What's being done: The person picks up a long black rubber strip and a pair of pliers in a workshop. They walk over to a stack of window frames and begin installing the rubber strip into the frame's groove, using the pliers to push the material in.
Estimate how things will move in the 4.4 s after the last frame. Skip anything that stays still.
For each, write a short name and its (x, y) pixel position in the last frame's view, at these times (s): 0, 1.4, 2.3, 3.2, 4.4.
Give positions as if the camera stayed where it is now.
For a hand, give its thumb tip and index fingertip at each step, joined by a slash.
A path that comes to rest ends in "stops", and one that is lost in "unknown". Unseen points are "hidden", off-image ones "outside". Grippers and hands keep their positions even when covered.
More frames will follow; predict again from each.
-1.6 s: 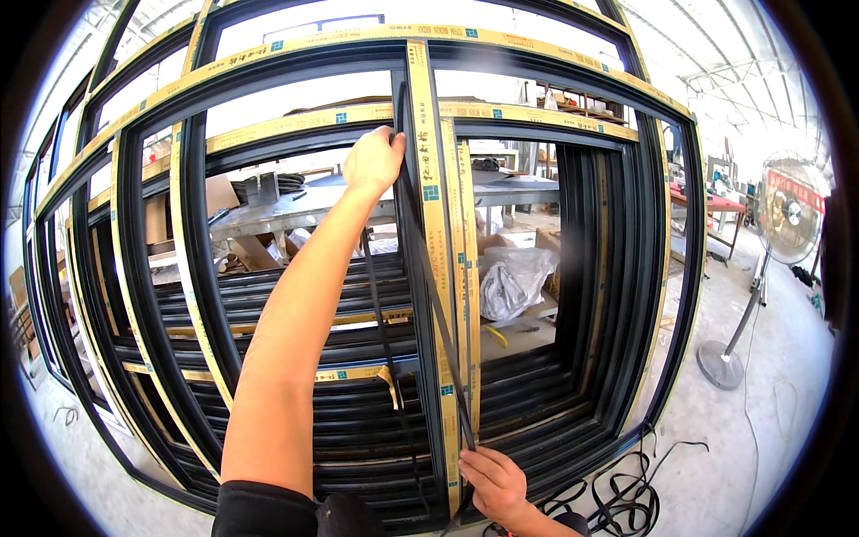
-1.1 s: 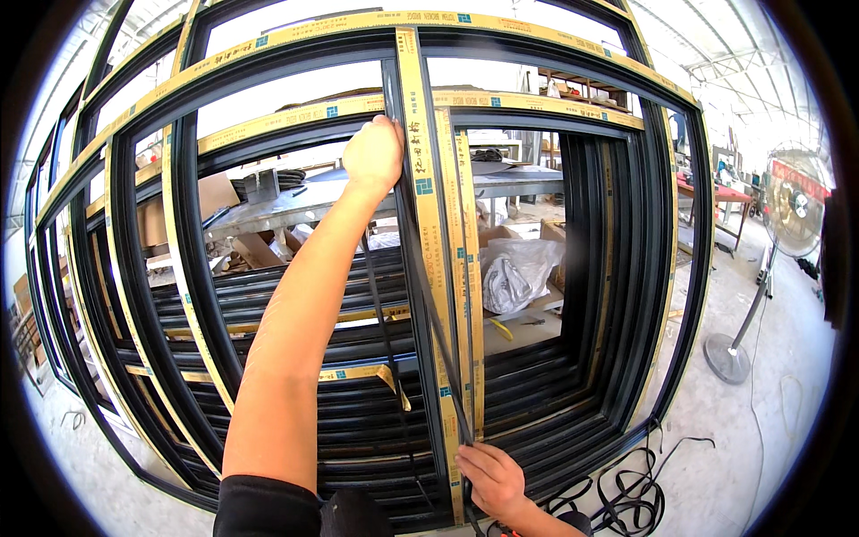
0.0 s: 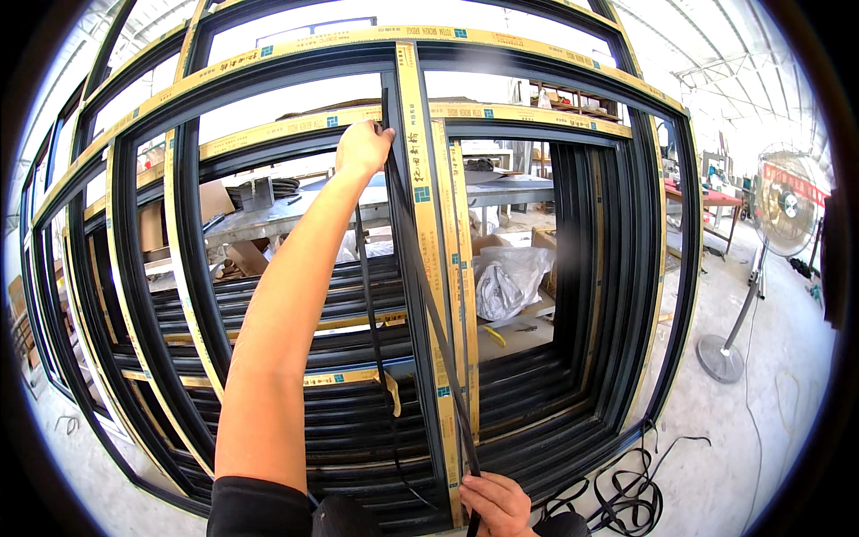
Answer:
long black rubber strip: (424, 289) (372, 280) (388, 283) (383, 288) (381, 315)
left hand: (393, 131)/(380, 144) (375, 89)/(376, 106) (382, 102)/(370, 108) (380, 94)/(376, 107) (385, 148)/(384, 169)
right hand: (471, 500)/(469, 491) (447, 491)/(440, 476) (438, 506)/(445, 485) (436, 512)/(437, 503) (441, 512)/(437, 511)

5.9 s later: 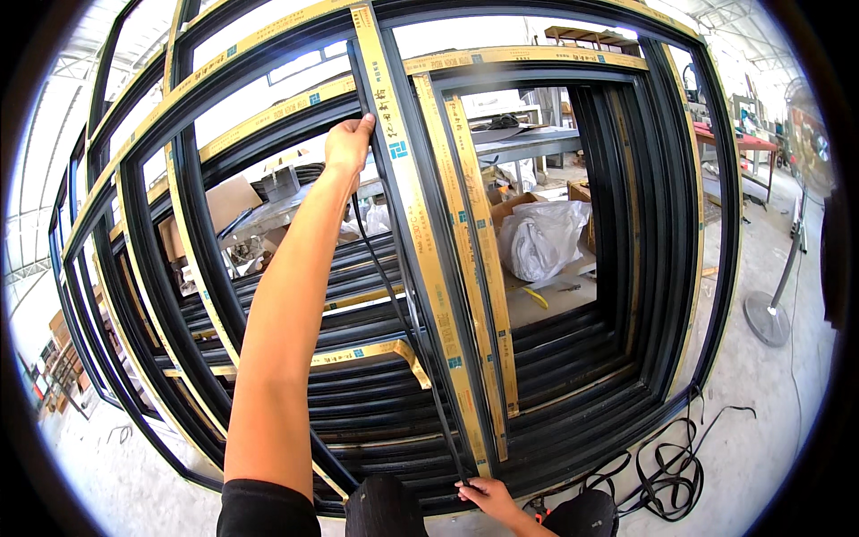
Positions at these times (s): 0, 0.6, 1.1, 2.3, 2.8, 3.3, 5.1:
long black rubber strip: (391, 293) (397, 323) (396, 346) (408, 337) (417, 389) (445, 389) (461, 426)
left hand: (372, 120)/(375, 136) (390, 189)/(392, 204) (403, 227)/(404, 240) (396, 207)/(392, 229) (420, 283)/(419, 298) (428, 315)/(426, 325) (445, 375)/(437, 386)
right hand: (464, 490)/(459, 485) (466, 493)/(462, 487) (466, 489)/(462, 483) (457, 491)/(456, 483) (456, 491)/(455, 482) (463, 485)/(464, 476) (472, 487)/(479, 475)

